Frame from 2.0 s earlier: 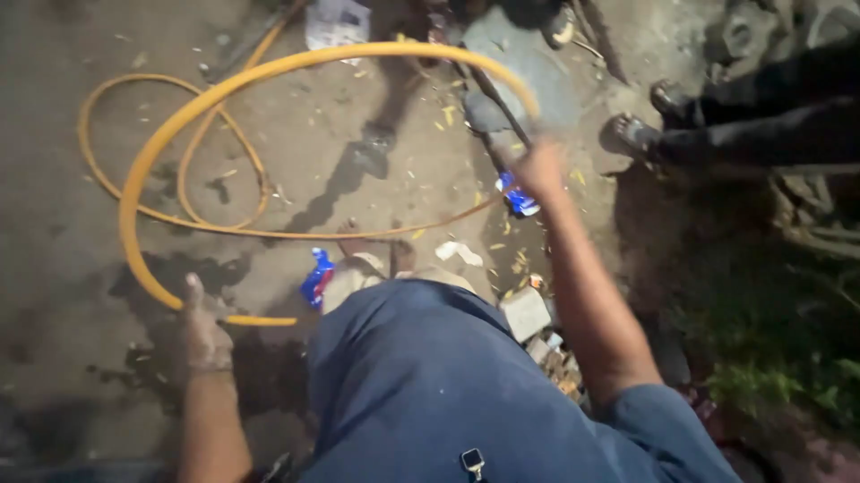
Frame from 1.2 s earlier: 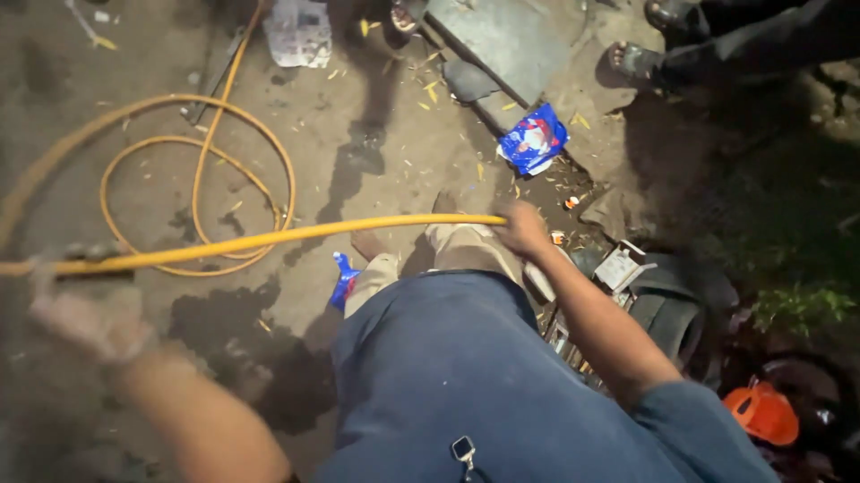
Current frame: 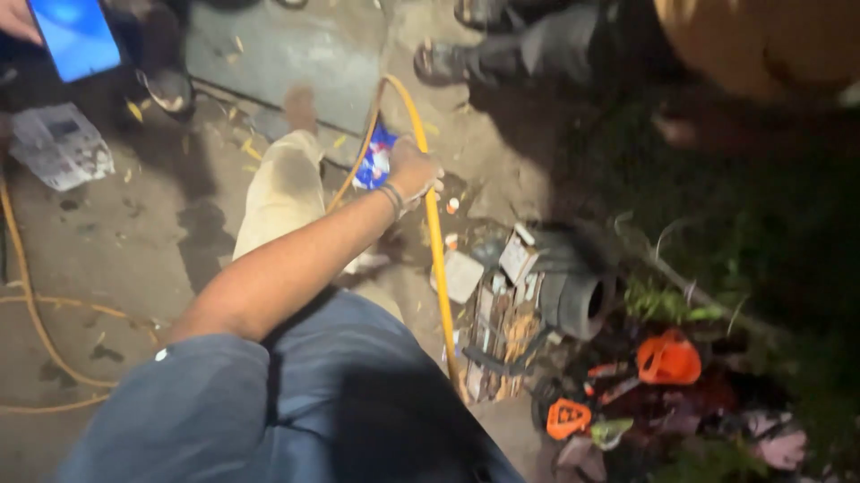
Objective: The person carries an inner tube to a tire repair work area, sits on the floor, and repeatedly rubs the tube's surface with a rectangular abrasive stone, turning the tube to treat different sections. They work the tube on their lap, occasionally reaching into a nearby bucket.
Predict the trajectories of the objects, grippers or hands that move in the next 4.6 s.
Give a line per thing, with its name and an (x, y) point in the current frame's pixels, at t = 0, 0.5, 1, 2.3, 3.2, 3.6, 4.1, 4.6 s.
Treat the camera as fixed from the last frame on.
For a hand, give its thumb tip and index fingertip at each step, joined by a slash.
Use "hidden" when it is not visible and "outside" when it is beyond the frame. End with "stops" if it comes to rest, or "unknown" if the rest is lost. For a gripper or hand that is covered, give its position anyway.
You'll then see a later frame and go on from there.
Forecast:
yellow air hose: (425, 154) outside outside hidden outside outside hidden hidden
left hand: (440, 155)/(430, 146) (381, 8)/(378, 6) outside unknown
right hand: (474, 389)/(476, 392) (486, 28)/(484, 40) outside outside outside unknown

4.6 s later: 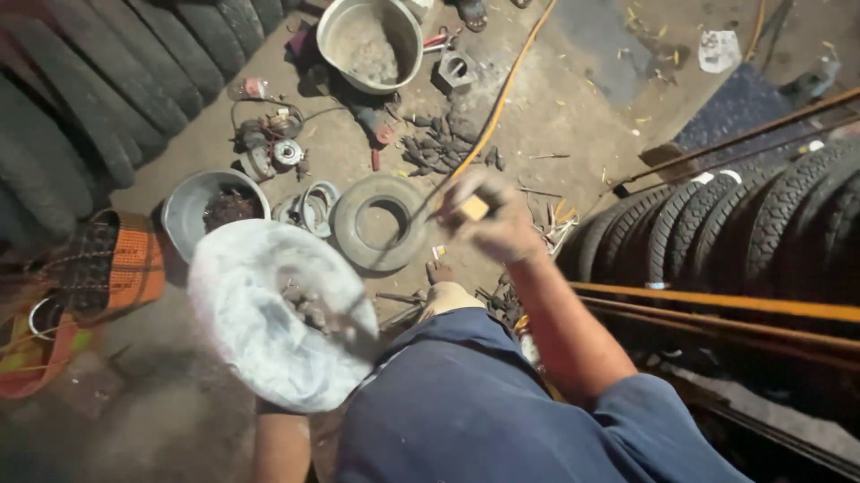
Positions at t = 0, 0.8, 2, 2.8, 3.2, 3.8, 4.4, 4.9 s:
yellow air hose: (497, 114) (504, 122) (507, 159) (528, 133) (527, 129) (537, 160) (524, 150) (552, 113)
gray inner tube: (282, 315) (385, 208) (427, 222) (442, 202) (450, 183) (454, 193) (427, 196) (409, 205)
left hand: (281, 285)/(288, 269) (405, 235)/(400, 226) (432, 254)/(422, 244) (497, 263)/(418, 216) (506, 270)/(420, 222) (505, 300)/(413, 242) (475, 319)/(389, 271) (430, 349)/(384, 331)
right hand: (463, 223)/(461, 200) (423, 228)/(419, 226) (433, 259)/(419, 255) (442, 266)/(426, 253) (466, 248)/(451, 253) (470, 253)/(456, 254) (457, 257)/(443, 260) (453, 251)/(444, 254)

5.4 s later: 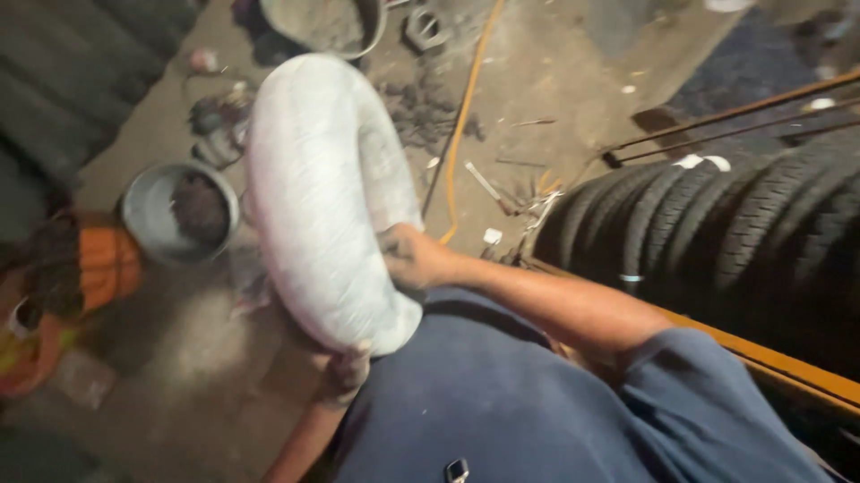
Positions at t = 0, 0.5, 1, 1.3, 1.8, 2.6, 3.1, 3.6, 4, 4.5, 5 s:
yellow air hose: (461, 121) (454, 131) (458, 141) (454, 139) (455, 148) (437, 170) (445, 164) (448, 136) (442, 176) (445, 222) (416, 291)
gray inner tube: (333, 204) (335, 205) (322, 209) (321, 216) (323, 220) (255, 265) (254, 341) (309, 219) (306, 255) (182, 262) (63, 259)
left hand: (372, 345)/(334, 336) (377, 347)/(350, 341) (368, 361)/(330, 351) (362, 365)/(281, 332) (369, 368)/(336, 346) (267, 320)/(313, 269) (271, 373)/(282, 298) (389, 248)/(343, 206) (275, 259)/(283, 237) (100, 303)/(108, 270) outside/(28, 242)
right hand: (374, 257)/(366, 251) (371, 264)/(363, 261) (367, 273)/(359, 276) (367, 276)/(358, 278) (370, 279)/(364, 281) (461, 341)/(431, 265) (444, 316)/(425, 253) (407, 286)/(404, 211) (450, 272)/(440, 245) (490, 299)/(495, 287) (407, 364)/(414, 354)

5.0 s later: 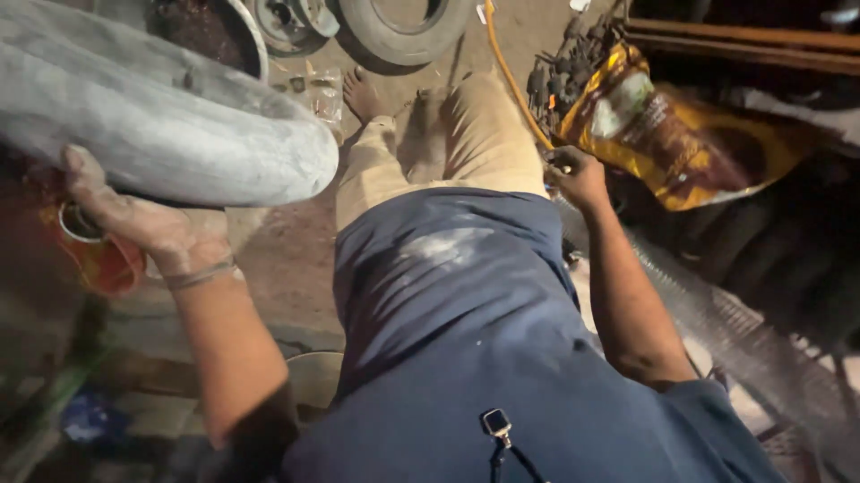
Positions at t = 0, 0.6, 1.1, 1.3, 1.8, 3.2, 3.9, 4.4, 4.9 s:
yellow air hose: (511, 83) (508, 155) (477, 190) (487, 81) stops
gray inner tube: (161, 121) (348, 65) (425, 57) (412, 74) (379, 86) (421, 40) (387, 63) (391, 51) (400, 95)
low wooden stool: (392, 209) (392, 209) (392, 209) (401, 204) (358, 201) hidden hidden hidden hidden
small worn bucket: hidden (533, 194) (533, 194) (533, 194) (533, 194) (533, 194) (524, 204) (526, 196) (492, 198)
left hand: (81, 163)/(91, 105) (282, 62)/(294, 23) (399, 46)/(402, 25) (395, 49)/(393, 37) (371, 49)/(367, 40) (402, 41)/(418, 3) (370, 46)/(381, 29) (393, 37)/(401, 20) (400, 86)/(409, 77)
right hand: (549, 170)/(553, 157) (513, 219)/(523, 203) (444, 225)/(460, 212) (399, 228)/(404, 208) (386, 193)/(384, 192) (419, 146)/(423, 143) (496, 181)/(504, 188) (509, 177)/(512, 176) (466, 185)/(477, 182)

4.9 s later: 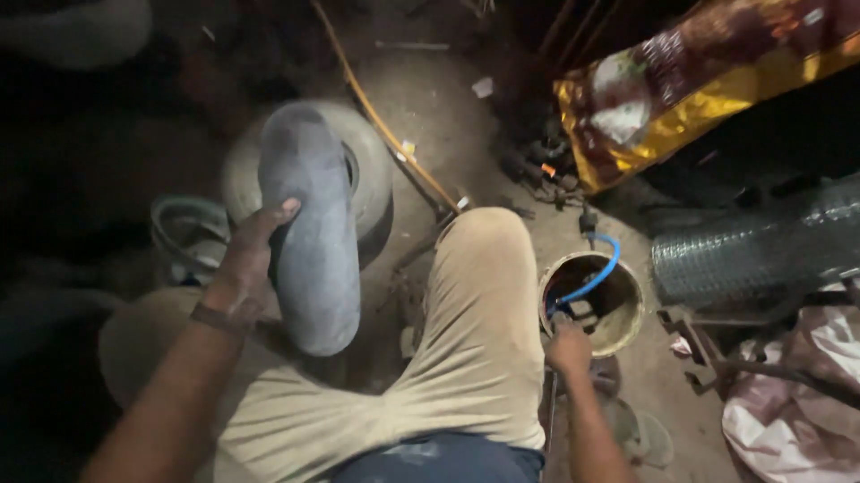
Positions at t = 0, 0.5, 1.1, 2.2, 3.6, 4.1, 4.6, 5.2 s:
gray inner tube: (312, 228) (325, 240) (332, 246) (334, 244) (337, 237) (345, 236) (353, 236) (330, 195)
pressure gauge with blue and red hoses: (598, 275) (598, 275) (598, 275) (598, 275) (631, 304) (718, 416) (573, 397) (573, 397)
rectangular abrasive block: hidden hidden hidden hidden hidden (587, 320) (587, 320) (594, 302)
left hand: (290, 206)/(313, 202) (302, 219)/(334, 210) (327, 216)/(344, 220) (356, 195)/(371, 205) (313, 219)/(330, 216) unknown
right hand: (544, 327)/(555, 313) (544, 322)/(568, 320) (556, 310)/(569, 313) (531, 301)/(539, 292) (611, 286)/(615, 295) (719, 409)/(726, 425) (629, 349)/(645, 348) (561, 301)/(599, 292)

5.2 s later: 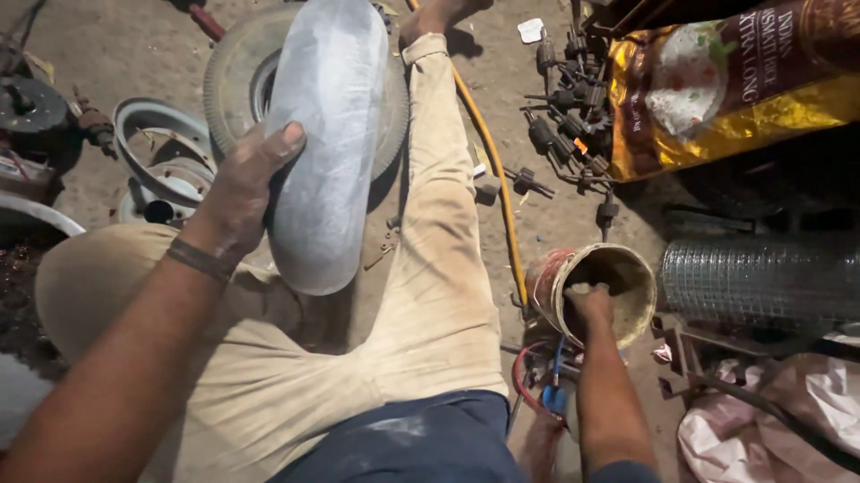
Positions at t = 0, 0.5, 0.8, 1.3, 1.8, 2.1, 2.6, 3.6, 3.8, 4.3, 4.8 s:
gray inner tube: (325, 145) (345, 157) (384, 237) (380, 259) (363, 259) stops
rectangular abrasive block: (586, 289) (596, 275) (636, 279) (568, 218) (461, 222) (419, 271) (387, 283) (464, 178) (475, 176) (472, 215) (479, 251)
left hand: (296, 128)/(328, 121) (331, 154)/(345, 135) (430, 249)/(376, 179) (447, 281)/(458, 215) (391, 222)/(407, 230) (369, 239)/(397, 216) (393, 191)/(381, 171) (393, 243)/(412, 189) (399, 252)/(432, 205) (431, 279)/(427, 236) (428, 318)/(437, 285)
right hand: (555, 283)/(595, 281) (580, 293)/(610, 284) (600, 289)/(631, 279) (505, 234)/(536, 217) (417, 257)/(435, 215) (390, 302)/(393, 255) (380, 315)/(367, 276) (481, 157)/(456, 138) (514, 169)/(469, 148) (489, 229)/(487, 174) (494, 270)/(474, 218)

